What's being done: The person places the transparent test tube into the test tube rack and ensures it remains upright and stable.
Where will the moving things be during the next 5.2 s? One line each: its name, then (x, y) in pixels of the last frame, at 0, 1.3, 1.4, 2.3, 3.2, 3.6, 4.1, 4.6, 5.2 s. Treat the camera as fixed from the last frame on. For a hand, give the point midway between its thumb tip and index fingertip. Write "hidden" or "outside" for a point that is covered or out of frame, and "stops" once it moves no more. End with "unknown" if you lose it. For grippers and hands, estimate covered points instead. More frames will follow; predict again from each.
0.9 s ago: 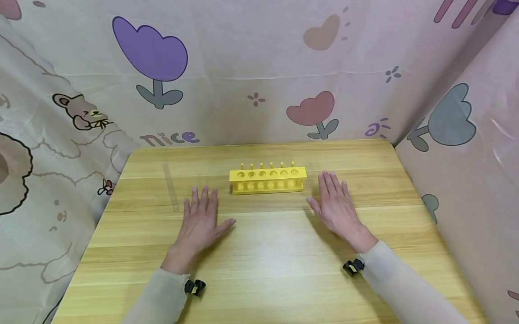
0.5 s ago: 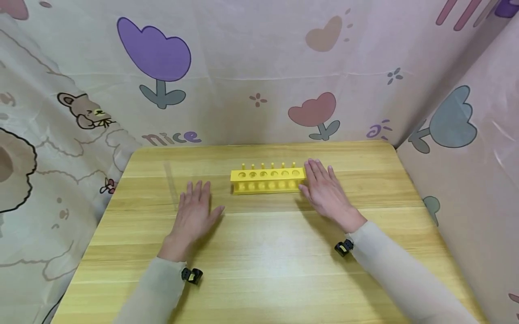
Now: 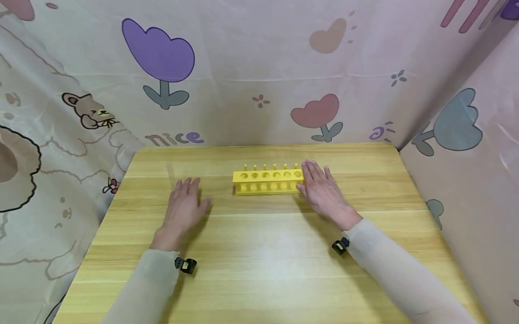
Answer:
transparent test tube: (172, 181) (172, 181) (175, 186) (176, 185) (177, 162) (190, 154) (202, 152) (223, 144) (249, 146)
left hand: (196, 189) (161, 184) (162, 186) (168, 185) (179, 164) (189, 163) (197, 160) (220, 153) (246, 155)

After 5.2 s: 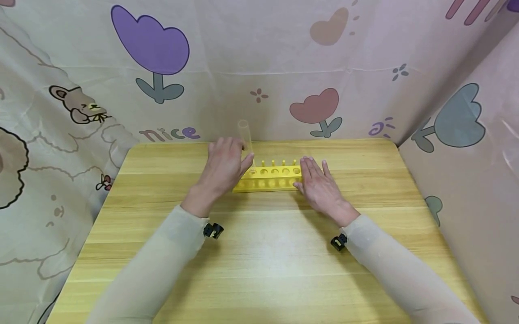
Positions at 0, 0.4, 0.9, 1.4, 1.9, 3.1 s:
transparent test tube: (247, 144) (252, 149) (251, 156) (252, 163) stops
left hand: (244, 152) (246, 154) (246, 159) (246, 166) stops

